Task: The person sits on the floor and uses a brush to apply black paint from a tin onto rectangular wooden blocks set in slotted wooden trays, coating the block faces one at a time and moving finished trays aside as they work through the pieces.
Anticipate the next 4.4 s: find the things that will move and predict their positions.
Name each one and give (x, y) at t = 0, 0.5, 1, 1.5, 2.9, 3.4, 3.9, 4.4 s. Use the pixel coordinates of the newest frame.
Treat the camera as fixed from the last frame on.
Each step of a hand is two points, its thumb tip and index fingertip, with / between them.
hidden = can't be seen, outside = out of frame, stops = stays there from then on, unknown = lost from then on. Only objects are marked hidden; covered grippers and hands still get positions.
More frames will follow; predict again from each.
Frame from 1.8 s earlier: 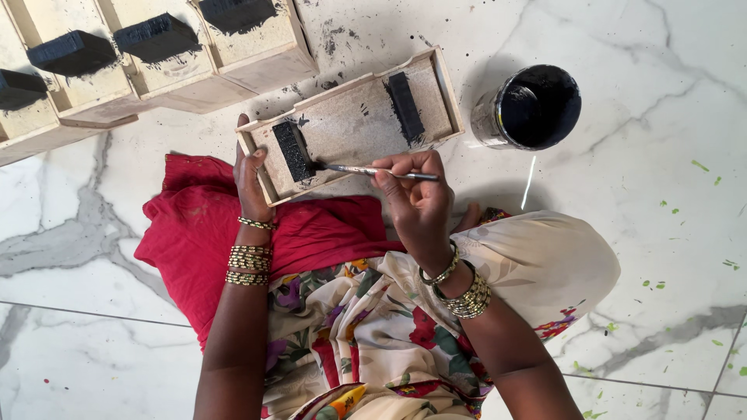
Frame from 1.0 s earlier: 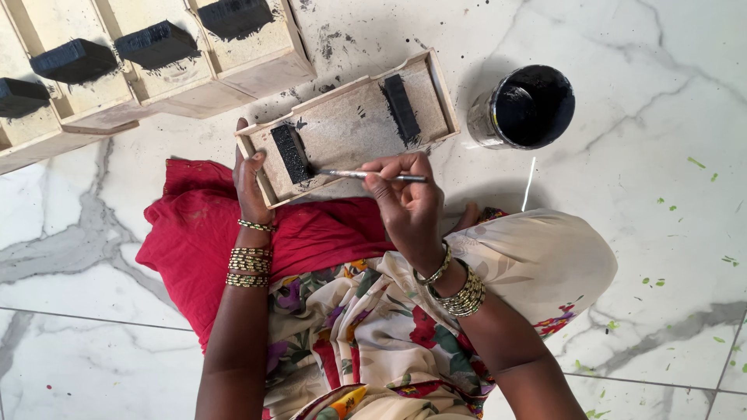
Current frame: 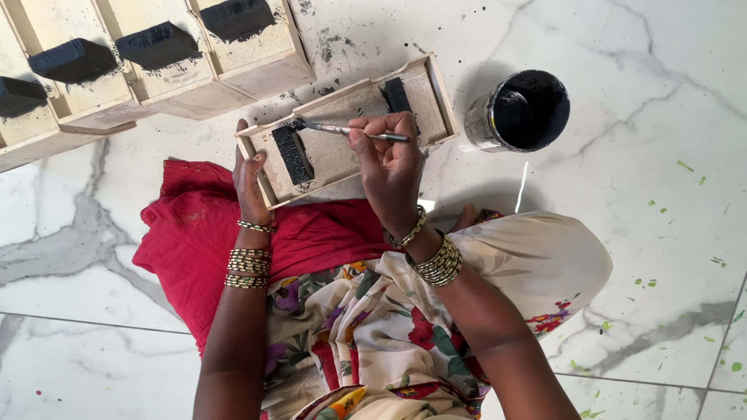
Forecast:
thin paintbrush: (351, 132) (354, 149) (362, 164) (338, 224) (272, 212) (299, 176) (327, 241) (340, 232)
left hand: (260, 159)/(246, 121) (257, 158)/(246, 120) (257, 159)/(245, 122) (266, 149)/(251, 115) (232, 131)/(267, 105) (238, 129)/(264, 105) (261, 128)/(266, 109) (257, 128)/(267, 110)
right hand: (355, 134)/(369, 132) (357, 152)/(372, 150) (368, 165)/(381, 164) (346, 225)/(344, 234) (285, 235)/(270, 241) (311, 179)/(303, 186) (333, 245)/(337, 253) (354, 236)/(354, 247)

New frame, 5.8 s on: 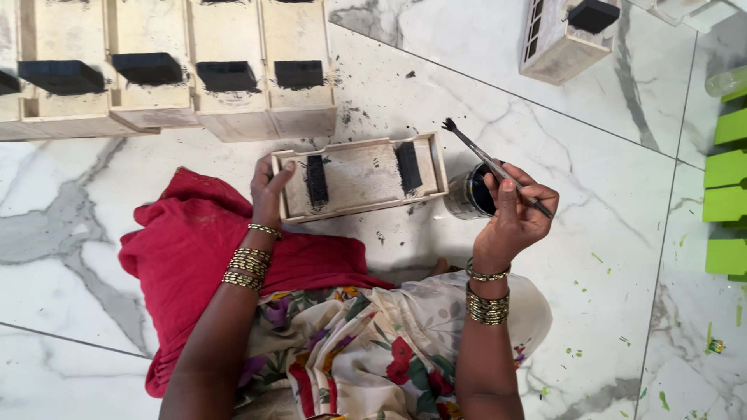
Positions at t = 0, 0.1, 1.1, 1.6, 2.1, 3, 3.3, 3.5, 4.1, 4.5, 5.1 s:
thin paintbrush: (498, 169) (497, 170) (521, 175) (516, 173) (522, 172) (401, 172) (315, 154) (279, 158) (288, 160) (295, 157) (278, 151)
wooden tray with two black blocks: (360, 176) (361, 173) (397, 144) (370, 54) (367, 47) (360, 15) stops
wooden tray with two black blocks: (571, 29) (571, 29) (571, 29) (571, 29) (571, 29) (571, 29) (571, 29) (571, 29) outside (542, 34) (381, 147)
left hand: (289, 167)/(285, 158) (294, 164)/(285, 162) (404, 228)/(352, 185) (407, 126)/(345, 92) (399, 131)/(378, 132) (402, 183)/(416, 173) (310, 165)/(328, 167) (279, 163)/(295, 167) (287, 169)/(303, 168) (294, 166)/(309, 163) (276, 162)/(293, 160)
right hand: (508, 180)/(526, 187) (509, 180)/(526, 189) (532, 188)/(547, 194) (528, 186)/(542, 191) (537, 186)/(551, 191) (429, 196)/(434, 193) (415, 185)/(418, 170) (529, 77)/(534, 72) (541, 40)/(567, 14) (498, 63)/(510, 45) (339, 196)/(335, 179)

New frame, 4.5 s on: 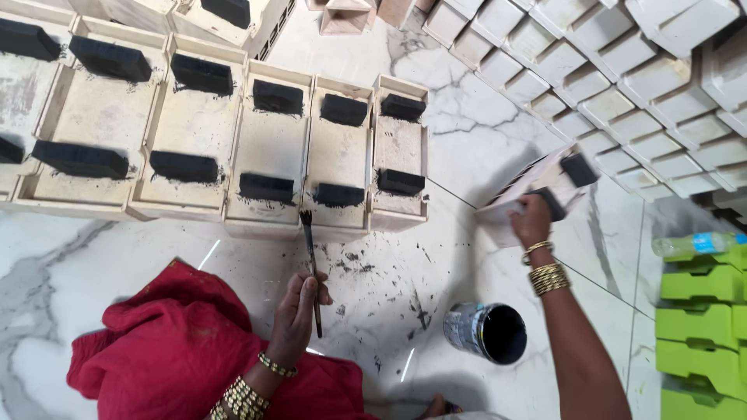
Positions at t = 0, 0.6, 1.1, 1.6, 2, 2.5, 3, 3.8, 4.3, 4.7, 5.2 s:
thin paintbrush: (313, 273) (305, 274) (387, 334) (460, 362) (515, 362) (491, 309) (485, 319) (483, 315) (492, 327) (507, 336) (492, 312)
wooden tray with two black blocks: (545, 192) (411, 288) (405, 312) (402, 296) (396, 301) (382, 297) (379, 294) stops
left hand: (311, 283)/(325, 280) (302, 287)/(317, 284) (378, 353)/(387, 338) (367, 362)/(331, 293) (355, 369)/(325, 294) (314, 301)/(309, 268) (317, 290)/(317, 274) (310, 296)/(315, 267) stops
right hand: (505, 206)/(518, 194) (354, 325)/(353, 306) (377, 372)/(383, 348) (454, 410)/(448, 390) (518, 376)/(522, 363) (500, 312)/(503, 306) (493, 320)/(496, 313) (497, 317)/(497, 311) (499, 325)/(498, 319) (509, 335)/(509, 329) (497, 316)/(501, 310)

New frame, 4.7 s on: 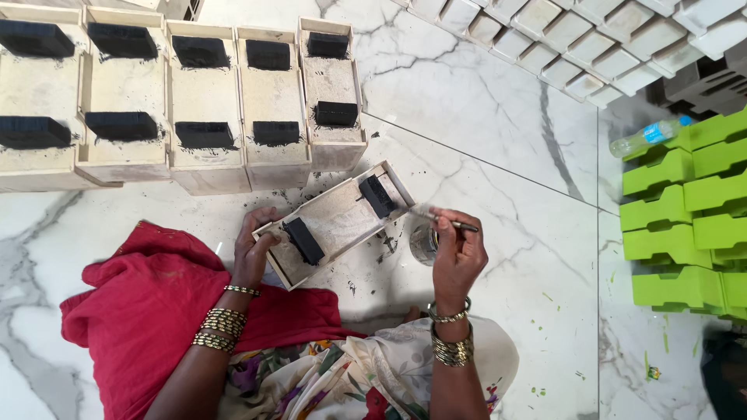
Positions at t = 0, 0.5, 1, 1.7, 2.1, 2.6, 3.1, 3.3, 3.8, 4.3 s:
thin paintbrush: (438, 218) (420, 200) (417, 206) (410, 191) (414, 195) (412, 194) (434, 215) (430, 207) (356, 217) (365, 232)
right hand: (439, 217)/(438, 211) (426, 203)/(427, 196) (423, 204)/(422, 198) (425, 195)/(424, 190) (423, 199)/(424, 193) (417, 200)/(417, 195) (440, 218)/(441, 212) (434, 213)/(435, 208) (366, 254)/(348, 237) (372, 269)/(353, 248)

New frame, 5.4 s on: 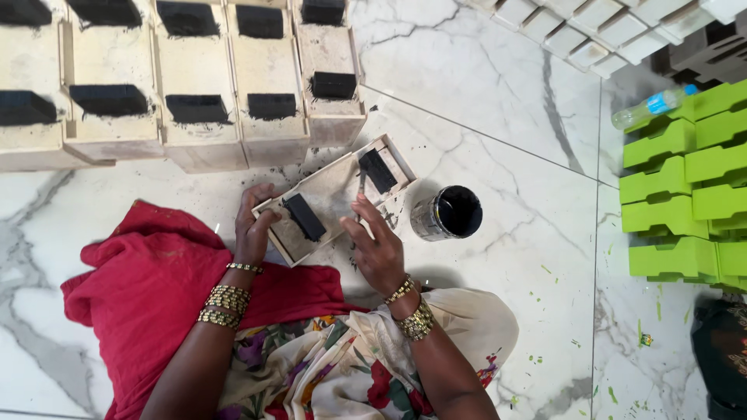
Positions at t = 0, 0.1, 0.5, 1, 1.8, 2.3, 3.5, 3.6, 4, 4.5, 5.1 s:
thin paintbrush: (361, 198) (362, 198) (431, 204) (434, 207) (443, 204) (442, 204) (417, 175) (404, 160) (350, 202) (370, 216) (360, 213)
right hand: (368, 236)/(346, 219) (370, 229)/(348, 212) (436, 212)/(439, 205) (444, 210)/(447, 204) (455, 209)/(458, 204) (458, 208)/(460, 202) (425, 178)/(428, 173) (416, 160)/(417, 154) (341, 217)/(349, 214) (371, 239)/(362, 233) (368, 232)/(357, 225)

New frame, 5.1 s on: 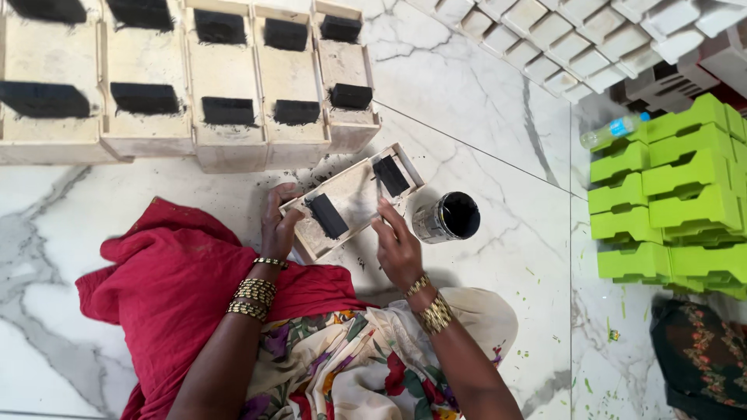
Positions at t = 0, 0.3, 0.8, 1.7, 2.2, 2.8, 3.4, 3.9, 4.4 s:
thin paintbrush: (379, 212) (399, 220) (404, 223) (418, 226) (295, 220) (244, 187) (272, 195) (293, 194) (290, 197)
wooden tray with two black blocks: (355, 199) (355, 201) (355, 200) (356, 204) (356, 204) (352, 197) (420, 135) (476, 78) (475, 73)
left hand: (298, 213)/(293, 186) (299, 213)/(293, 184) (298, 212)/(292, 184) (290, 202)/(275, 184) (285, 219)/(307, 217) (242, 187)/(255, 176) (270, 194)/(282, 187) (292, 202)/(303, 195) (289, 203)/(299, 196)
right hand: (386, 230)/(377, 223) (401, 240)/(393, 236) (406, 245)/(399, 242) (419, 243)/(418, 245) (310, 259)/(298, 259) (294, 245)/(301, 225) (412, 197)/(396, 171) (468, 124)/(461, 109) (366, 139)/(352, 120)

